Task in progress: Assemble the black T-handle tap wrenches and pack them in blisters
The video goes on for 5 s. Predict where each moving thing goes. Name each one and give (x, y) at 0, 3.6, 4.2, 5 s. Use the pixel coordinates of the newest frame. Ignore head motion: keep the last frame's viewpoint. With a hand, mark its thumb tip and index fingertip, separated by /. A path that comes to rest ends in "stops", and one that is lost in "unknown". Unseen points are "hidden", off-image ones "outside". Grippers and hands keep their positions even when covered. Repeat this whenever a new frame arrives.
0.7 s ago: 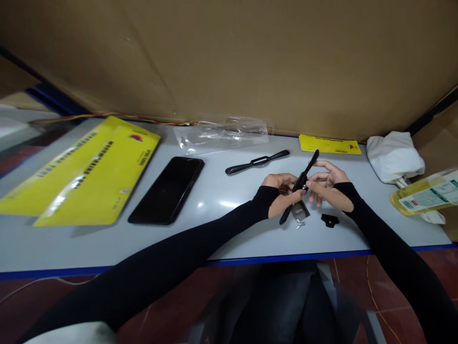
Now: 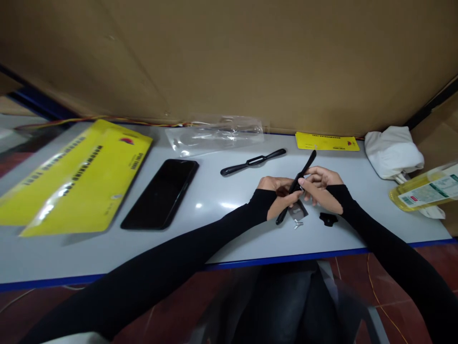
black two-handled wrench tool: (297, 184) (322, 180) (288, 172) (286, 181)
clear plastic blister: (209, 139) hidden (288, 176) (289, 183)
right hand: (294, 184)/(303, 178) (312, 160)/(307, 170) (284, 178)/(281, 156) (286, 190)/(284, 168)

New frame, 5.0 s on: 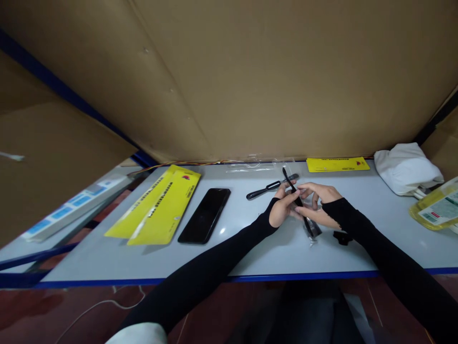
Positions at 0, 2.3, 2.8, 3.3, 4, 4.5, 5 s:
black two-handled wrench tool: (298, 201) (289, 209) (288, 199) (260, 177) stops
clear plastic blister: (300, 203) (291, 210) (288, 198) (260, 175) stops
yellow backing card: (338, 164) hidden (358, 148) (347, 162) (341, 166) stops
left hand: (303, 190)/(295, 182) (304, 197)/(300, 201) (295, 184)/(293, 185) (263, 163)/(255, 171) (265, 165)/(254, 170) (269, 169)/(256, 171) (266, 170)/(256, 171)

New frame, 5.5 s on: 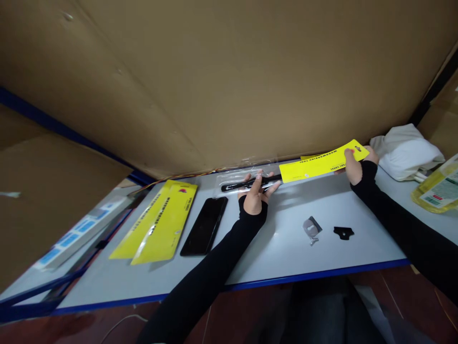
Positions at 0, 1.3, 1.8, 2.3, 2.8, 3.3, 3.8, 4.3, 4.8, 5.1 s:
black two-handled wrench body: (267, 189) (267, 189) (267, 189) (267, 189) (267, 189) (267, 189) (270, 189) (280, 185) (295, 190) (302, 193)
yellow backing card: (324, 163) (271, 189) (215, 203) (174, 212) (165, 216) stops
gray metal blade plate: (312, 226) (312, 226) (312, 226) (312, 226) (312, 226) (309, 223) (309, 200) (313, 189) (313, 188) (310, 184)
left hand: (262, 173)/(250, 175) (265, 168)/(272, 168) unknown
right hand: (341, 147)/(352, 146) (292, 210)/(308, 204) (292, 214)/(302, 218) (294, 216)/(305, 221) (307, 200)/(310, 198) (313, 235)/(299, 219) (306, 200)/(303, 192) (307, 188)/(311, 181) (312, 181)/(313, 178) (310, 180)/(311, 178)

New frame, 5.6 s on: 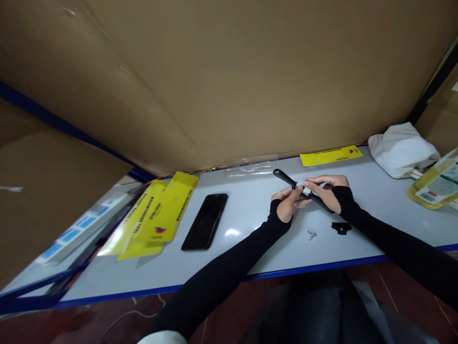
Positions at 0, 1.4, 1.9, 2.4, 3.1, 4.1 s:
black two-handled wrench body: (303, 189) (295, 193) (297, 196) (304, 204) stops
gray metal blade plate: (306, 189) (294, 191) (296, 193) (305, 205) hidden hidden
small black cap plate: (341, 227) (341, 227) (333, 203) (314, 191) (304, 202) (305, 204)
left hand: (306, 185)/(302, 190) (294, 188)/(290, 189) (295, 190)/(295, 193) (306, 199)/(304, 203) (306, 198)/(305, 203) (308, 203)/(307, 203)
right hand: (305, 182)/(305, 181) (346, 239)/(324, 221) (328, 211)/(330, 203) (313, 196)/(314, 197) (313, 201)/(305, 204) (308, 203)/(306, 198)

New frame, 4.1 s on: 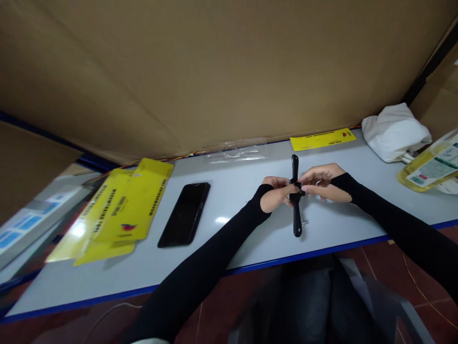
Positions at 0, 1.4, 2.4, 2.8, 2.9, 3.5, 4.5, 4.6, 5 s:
black two-handled wrench body: (296, 193) (288, 184) (292, 185) (295, 187) (296, 187) (297, 188) (295, 185) (295, 185) (298, 190)
small black cap plate: (297, 191) (291, 183) (294, 183) (297, 184) (297, 184) (298, 186) (297, 182) (297, 182) (299, 187)
small silver screws: (305, 223) (299, 203) (297, 186) (299, 188) (299, 186) hidden (297, 184) (298, 185) (302, 189)
left hand: (300, 190)/(298, 191) (291, 182)/(293, 182) (295, 184)/(296, 184) (298, 185)/(299, 187) (299, 185)/(299, 188) (302, 186)/(301, 189) (301, 182)/(299, 185) (301, 182)/(299, 186) (301, 188)/(302, 191)
right hand: (301, 191)/(298, 185) (299, 200)/(298, 203) (299, 188)/(300, 188) (297, 192)/(308, 190) (298, 191)/(303, 186) (296, 194)/(305, 186) (296, 189)/(314, 194) (297, 190)/(314, 192) (303, 193)/(306, 191)

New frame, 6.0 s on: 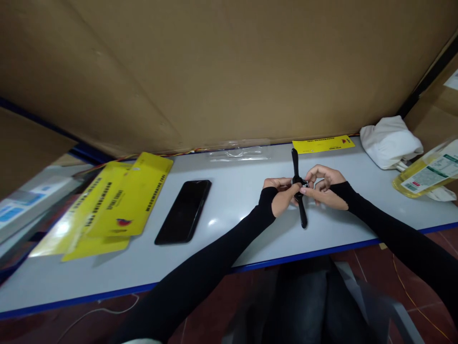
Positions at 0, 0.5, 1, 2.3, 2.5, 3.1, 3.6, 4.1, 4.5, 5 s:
left hand: (303, 185)/(303, 188) (304, 184)/(303, 189) (306, 175)/(305, 186) (306, 189)/(305, 191) (305, 187)/(305, 190) (307, 189)/(307, 188) (309, 191)/(306, 191) (308, 189)/(308, 186) (311, 192)/(309, 187) (309, 197)/(311, 189)
right hand: (299, 194)/(307, 181) (298, 190)/(304, 181) (303, 186)/(304, 180) (303, 194)/(303, 182) (298, 190)/(302, 179) (305, 189)/(303, 180) (300, 182)/(300, 180) (303, 189)/(302, 178) (302, 186)/(301, 179) (300, 192)/(306, 181)

